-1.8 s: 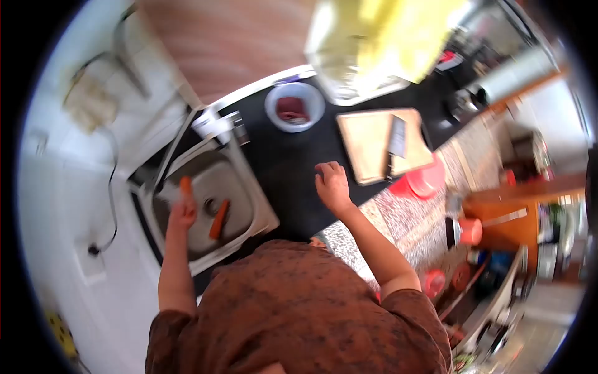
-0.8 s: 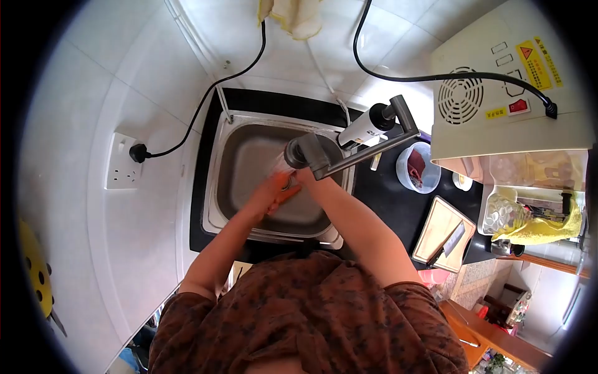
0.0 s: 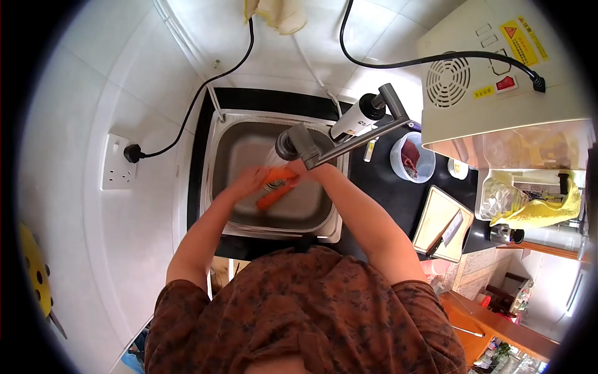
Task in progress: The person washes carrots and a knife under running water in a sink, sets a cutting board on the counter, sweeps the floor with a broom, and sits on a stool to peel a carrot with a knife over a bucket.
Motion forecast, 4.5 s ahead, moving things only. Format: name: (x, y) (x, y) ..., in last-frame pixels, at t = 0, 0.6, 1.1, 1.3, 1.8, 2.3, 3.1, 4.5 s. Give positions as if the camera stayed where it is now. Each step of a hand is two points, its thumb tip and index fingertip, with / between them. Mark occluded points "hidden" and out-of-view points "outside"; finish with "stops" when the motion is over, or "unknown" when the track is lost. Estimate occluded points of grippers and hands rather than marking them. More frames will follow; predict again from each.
orange carrot: (278, 174) (283, 173) (278, 173) (287, 170) (272, 177) (267, 185) (265, 182) (275, 176)
left hand: (267, 170)/(263, 177) (289, 165)/(289, 154) (279, 155)/(282, 146) (275, 153)/(276, 149) (269, 169)/(273, 171) (270, 168)/(278, 178) (270, 165)/(280, 173) (279, 151)/(281, 151)
right hand: (281, 164)/(281, 166) (282, 178)/(286, 171) (281, 183)/(286, 178) (291, 162)/(290, 169) (270, 154)/(270, 154) (263, 168)/(262, 168) (269, 159)/(275, 149) (285, 167)/(277, 177)

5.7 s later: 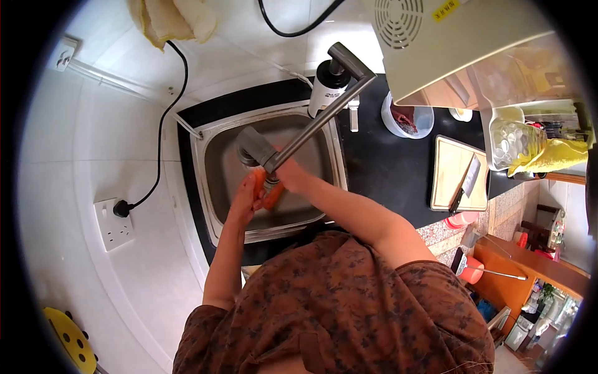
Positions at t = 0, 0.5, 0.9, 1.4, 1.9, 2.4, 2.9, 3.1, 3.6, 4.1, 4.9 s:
orange carrot: (258, 182) (263, 178) (257, 182) (253, 188) (249, 188) stops
orange carrot: (274, 195) (274, 195) (274, 195) (274, 195) (277, 190) (284, 181) (274, 177) (259, 180) (273, 172) (275, 170) (270, 172)
left hand: (252, 172)/(264, 174) (255, 177)/(260, 172) (254, 174)/(264, 174) (258, 172)/(257, 174) (258, 182)/(256, 180) (282, 181)/(281, 175) (273, 181)/(270, 175) (266, 157)/(267, 154) (264, 143)/(266, 148) (273, 151)/(273, 155) (275, 172)/(269, 165)
right hand: (268, 155)/(263, 160) (271, 152)/(265, 157) (262, 163)/(259, 161) (244, 155)/(243, 155) (292, 170)/(293, 170) (291, 172)/(292, 175) (292, 177)/(289, 167) (281, 180)/(283, 175) (269, 182)/(275, 186) (273, 185)/(278, 182) (282, 178)/(276, 173)

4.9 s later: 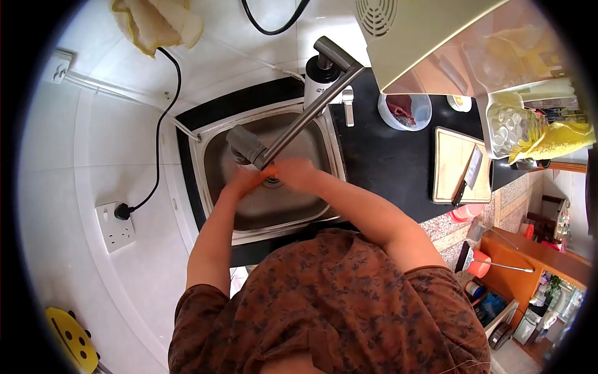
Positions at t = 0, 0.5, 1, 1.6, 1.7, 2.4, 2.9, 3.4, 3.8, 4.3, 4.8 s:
orange carrot: (268, 171) (271, 179) (263, 166) (264, 179) (267, 181) (265, 177) (258, 178) (261, 177) (267, 173) (270, 167) (278, 160)
left hand: (273, 171)/(267, 164) (267, 165)/(274, 176) (255, 170)/(261, 183) (259, 178)/(268, 182) (263, 179)/(271, 184) (261, 171)/(268, 177) (261, 183)/(253, 184) (260, 185)/(253, 180) (247, 160)/(250, 162) (267, 147)/(269, 153) (256, 159)/(262, 155)
right hand: (280, 176)/(274, 171) (267, 156)/(269, 154) (249, 159)/(251, 156) (254, 165)/(255, 162) (256, 162)/(257, 158) (262, 159)/(259, 166) (254, 153)/(249, 159) (254, 163)/(255, 160) (267, 172)/(271, 175) (271, 171)/(271, 173) (292, 158)/(290, 150)

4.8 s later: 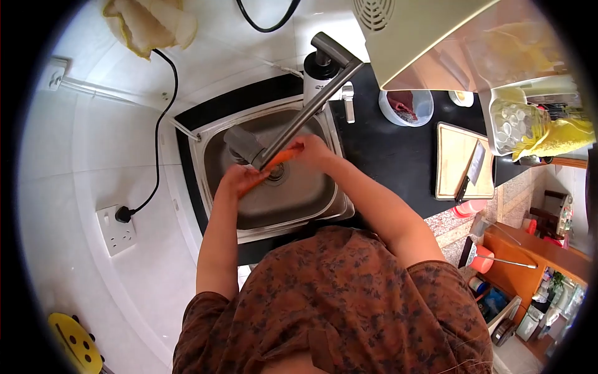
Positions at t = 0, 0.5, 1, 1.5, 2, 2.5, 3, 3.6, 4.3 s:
orange carrot: (278, 158) (268, 165) (264, 174) (253, 176) (272, 151) (262, 173) (261, 190) (266, 164) (261, 174)
left hand: (256, 158)/(262, 154) (272, 185)/(269, 176) (265, 193)/(262, 179) (244, 177)/(247, 174) (273, 144)/(283, 155) (246, 159)/(254, 157) (254, 174)/(265, 178) (255, 148)/(264, 145) (257, 166)/(268, 167)
right hand: (293, 155)/(290, 147) (255, 155)/(252, 155) (248, 164)/(248, 162) (257, 167)/(258, 159) (273, 158)/(273, 167) (276, 154)/(276, 157) (249, 148)/(246, 148) (275, 157)/(276, 158) (284, 161)/(284, 160)

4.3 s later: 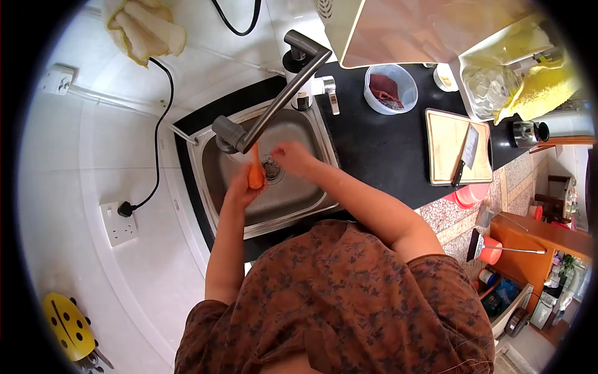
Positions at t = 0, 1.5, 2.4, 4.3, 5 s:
orange carrot: (255, 170) (258, 177) (267, 183) (256, 184) (369, 222)
cleaver with black handle: (467, 154) (467, 154) (467, 154) (469, 220) (445, 298)
left hand: (250, 162)/(262, 164) (259, 187)/(254, 179) (265, 201)/(265, 186) (238, 189)/(241, 185) (360, 232)/(366, 224)
right hand: (274, 155)/(275, 155) (329, 109)/(331, 106) (291, 193)/(288, 186) (456, 256)/(458, 252) (428, 316)/(430, 314)

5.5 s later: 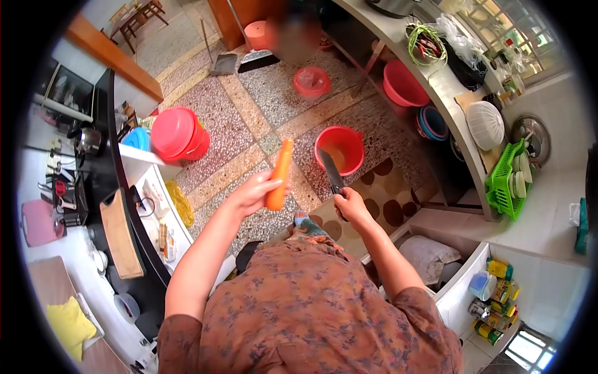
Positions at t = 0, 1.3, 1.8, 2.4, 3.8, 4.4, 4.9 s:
orange carrot: (279, 176) (362, 132) (349, 133) (343, 133) (315, 79) (267, 32) (250, 20)
cleaver with black handle: (333, 178) (364, 125) (355, 133) (348, 138) (326, 77) (276, 27) (258, 19)
red bucket with wire handle: (338, 151) (338, 151) (338, 151) (338, 151) (334, 98) (288, 53) (271, 47)
left hand: (281, 181)/(285, 177) (366, 128)/(367, 137) (350, 131)/(352, 139) (342, 130)/(346, 138) (314, 77)/(323, 80) (266, 30)/(274, 32) (248, 20)/(253, 21)
right hand: (334, 198)/(336, 200) (380, 137)/(373, 141) (365, 177)/(362, 180) (344, 181)/(346, 183) (338, 102)/(340, 98) (295, 52)/(297, 48) (267, 45)/(270, 41)

